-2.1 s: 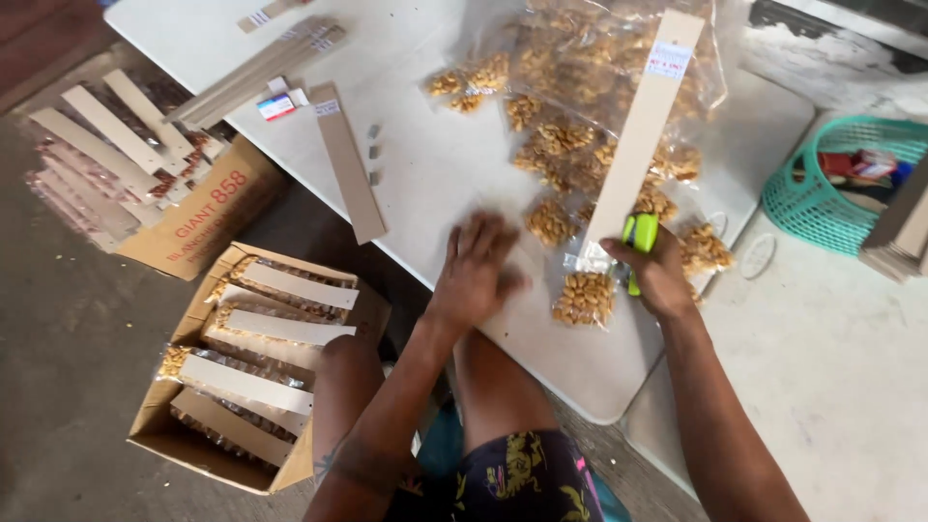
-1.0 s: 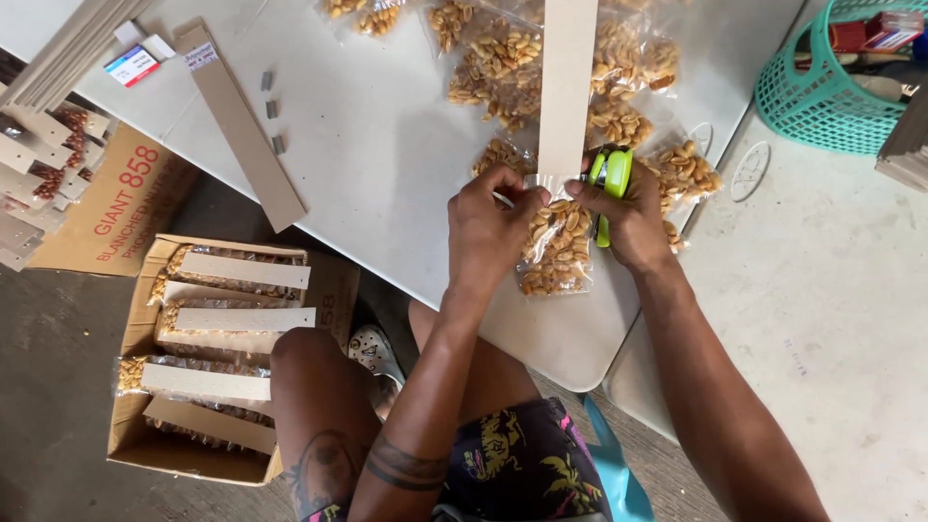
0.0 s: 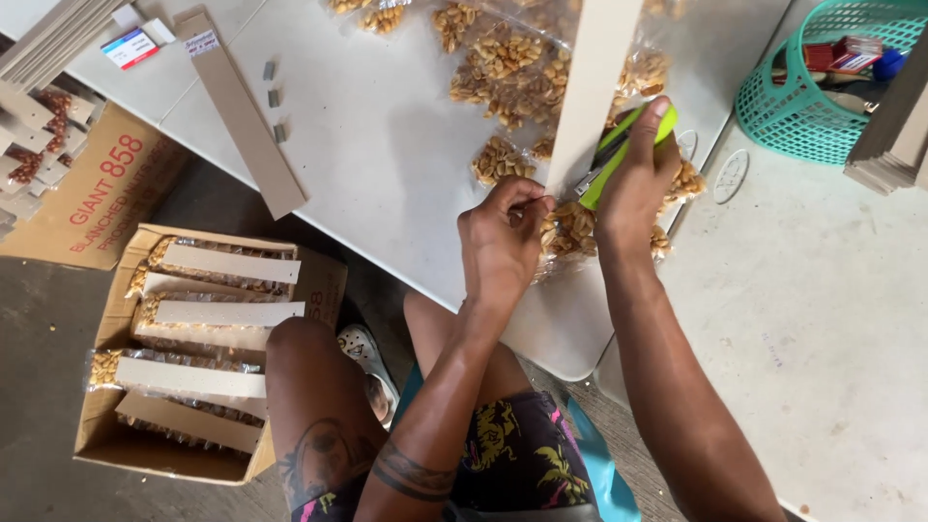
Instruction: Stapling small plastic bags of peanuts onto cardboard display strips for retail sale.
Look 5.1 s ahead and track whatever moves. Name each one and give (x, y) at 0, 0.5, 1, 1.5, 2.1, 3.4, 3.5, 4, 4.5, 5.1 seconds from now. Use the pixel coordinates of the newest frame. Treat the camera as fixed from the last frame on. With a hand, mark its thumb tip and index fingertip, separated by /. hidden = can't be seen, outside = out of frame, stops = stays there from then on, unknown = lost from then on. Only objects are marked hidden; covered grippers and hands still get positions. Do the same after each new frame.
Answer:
green stapler: (624, 149) (659, 182) (649, 177) (626, 157) (630, 159) (630, 163) (631, 166) (674, 151) (638, 118) (615, 132)
labelled cardboard display strip: (587, 101) (618, 80) (626, 69) (589, 83) (593, 90) (586, 103) (586, 104) (605, 105) (595, 86) (558, 75)
small bag of peanuts: (570, 229) (586, 267) (585, 229) (577, 220) (570, 221) (566, 240) (568, 244) hidden hidden hidden
small bag of peanuts: (500, 160) (500, 160) (508, 195) (517, 237) (497, 287) (573, 202) (573, 205) (580, 215) (576, 212) (558, 203)
left hand: (546, 202)/(546, 197) (570, 197)/(563, 172) (531, 186)/(517, 114) (533, 299)/(516, 227) (502, 327)/(497, 313) (562, 170)/(554, 159) (563, 169)/(555, 158) (574, 179)/(565, 167) (570, 173)/(560, 165) (465, 141)/(463, 142)
right hand: (667, 100)/(641, 118) (599, 176)/(621, 161) (602, 161)/(628, 153) (579, 153)/(603, 140) (586, 158)/(610, 145) (575, 162)/(604, 147) (576, 162)/(605, 146) (687, 104)/(669, 118) (664, 52)/(631, 103) (570, 138)/(596, 116)

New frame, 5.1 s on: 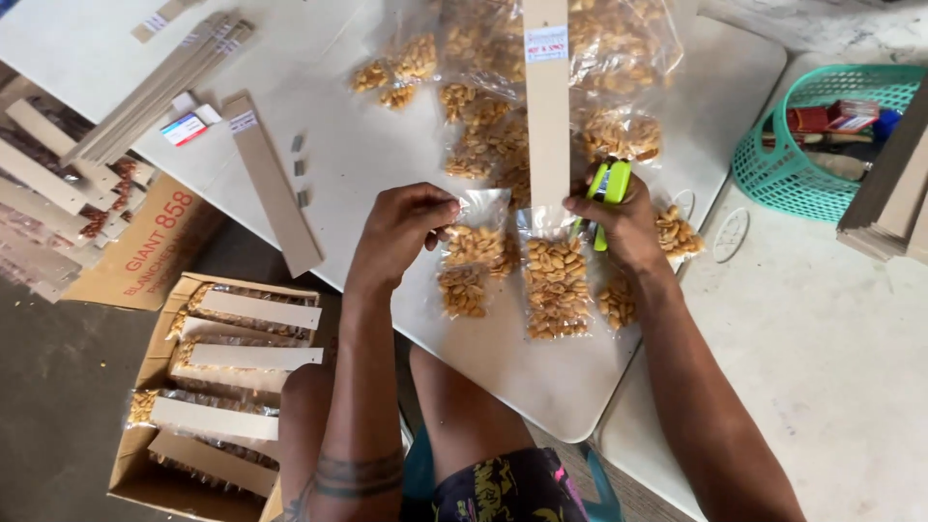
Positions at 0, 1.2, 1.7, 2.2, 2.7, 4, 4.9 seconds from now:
green stapler: (606, 196) (613, 162) (669, 197) (600, 214) (617, 212) (639, 173) (615, 189)
labelled cardboard display strip: (550, 145) (580, 155) (604, 147) (558, 188) (576, 187) (601, 176) (574, 189)
small bag of peanuts: (473, 244) (569, 246) (604, 292) (567, 268) (574, 268) hidden hidden
small bag of peanuts: (463, 291) (463, 291) (463, 291) (463, 291) (463, 291) (463, 291) (436, 265)
small bag of peanuts: (503, 258) (503, 258) (503, 258) (503, 258) (508, 238) (594, 253) (575, 242)
left hand: (461, 207)/(461, 207) (540, 217)/(549, 211) (568, 247)/(568, 228) (483, 342)/(471, 291) (500, 214)/(503, 211) (567, 218)/(570, 212) (440, 263)/(444, 250)
right hand: (563, 202)/(588, 181) (639, 114)/(631, 140) (608, 202)/(625, 195) (548, 224)/(568, 199) (566, 207)/(581, 196) (675, 117)/(639, 147) (564, 188)/(587, 170)

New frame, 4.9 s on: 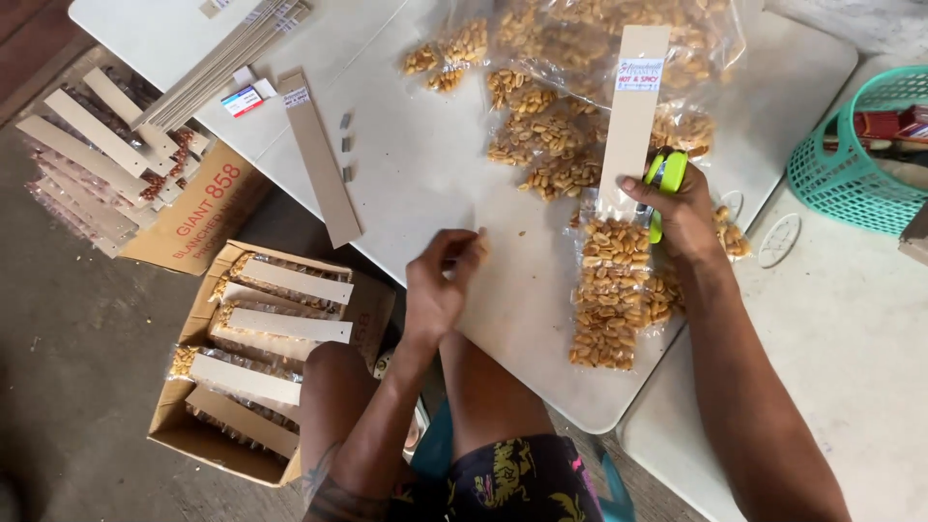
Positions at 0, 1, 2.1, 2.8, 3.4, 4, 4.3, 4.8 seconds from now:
green stapler: (663, 188) (674, 189) (694, 146) (669, 185) (664, 183) (678, 184) (674, 187) (726, 157)
labelled cardboard display strip: (621, 186) (624, 182) (641, 182) (622, 214) (616, 219) (622, 223) (622, 223) (636, 232)
small bag of peanuts: (476, 249) (643, 207) (627, 210) (625, 231) (607, 245) hidden hidden hidden
small bag of peanuts: (615, 241) (615, 272) hidden hidden hidden hidden hidden hidden
small bag of peanuts: hidden hidden hidden (516, 210) (495, 207) (621, 226) (621, 229) (635, 239)
small bag of peanuts: hidden hidden hidden (554, 223) (524, 208) stops
small bag of peanuts: hidden hidden hidden (497, 167) (516, 161) stops
left hand: (478, 249)/(483, 236) (607, 194)/(599, 177) (624, 199)/(621, 187) (517, 235)/(511, 188) (474, 190)/(480, 188) (606, 188)/(600, 175) (605, 190)/(603, 176) (618, 198)/(622, 186)
right hand: (610, 183)/(636, 167) (616, 183)/(641, 167) (738, 87)/(677, 120) (609, 185)/(638, 165) (612, 189)/(632, 158) (620, 176)/(640, 161) (621, 183)/(640, 166) (782, 108)/(735, 124)

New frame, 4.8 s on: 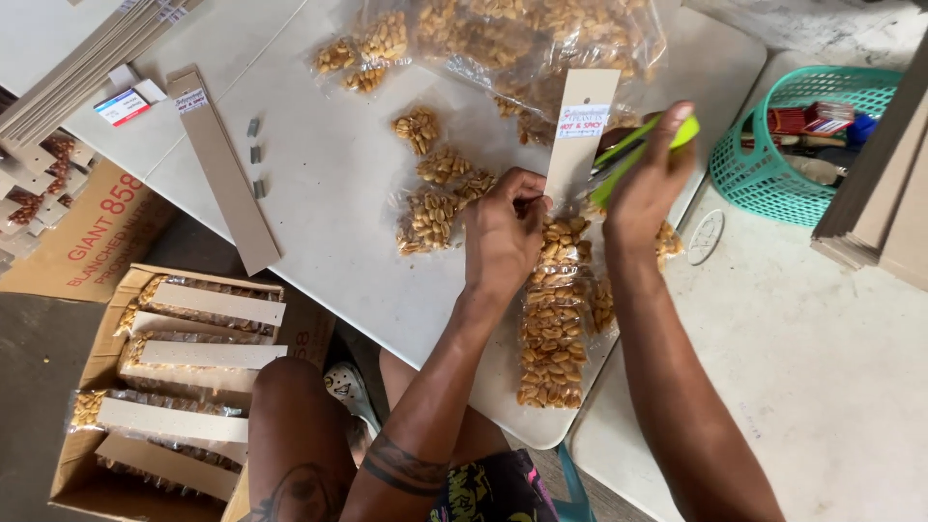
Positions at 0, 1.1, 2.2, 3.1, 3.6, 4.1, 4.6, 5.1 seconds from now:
green stapler: (641, 154) (611, 172) (619, 171) (607, 165) (609, 165) (610, 166) (676, 145) (612, 119)
labelled cardboard display strip: (563, 232) (559, 244) (565, 239) (562, 246) (558, 247) (558, 254) stops
small bag of peanuts: (563, 239) (559, 241) (564, 264) hidden hidden hidden hidden hidden
small bag of peanuts: (426, 223) (421, 216) (582, 207) (564, 212) (584, 206) (574, 238) hidden hidden
small bag of peanuts: (416, 129) (416, 129) (416, 129) (403, 122) (439, 146) (554, 206) (564, 213) (561, 214)
left hand: (543, 198)/(545, 186) (428, 225)/(391, 188) (558, 189)/(548, 171) (495, 141)/(479, 120) (448, 115)/(449, 111) (546, 168)/(536, 166) (557, 174)/(554, 169) (564, 176)/(563, 169)
right hand: (688, 105)/(648, 119) (557, 161)/(584, 148) (575, 173)/(597, 151) (566, 140)/(579, 140) (560, 145)/(579, 140) (562, 153)/(589, 145) (701, 98)/(673, 113) (649, 63)/(615, 96)

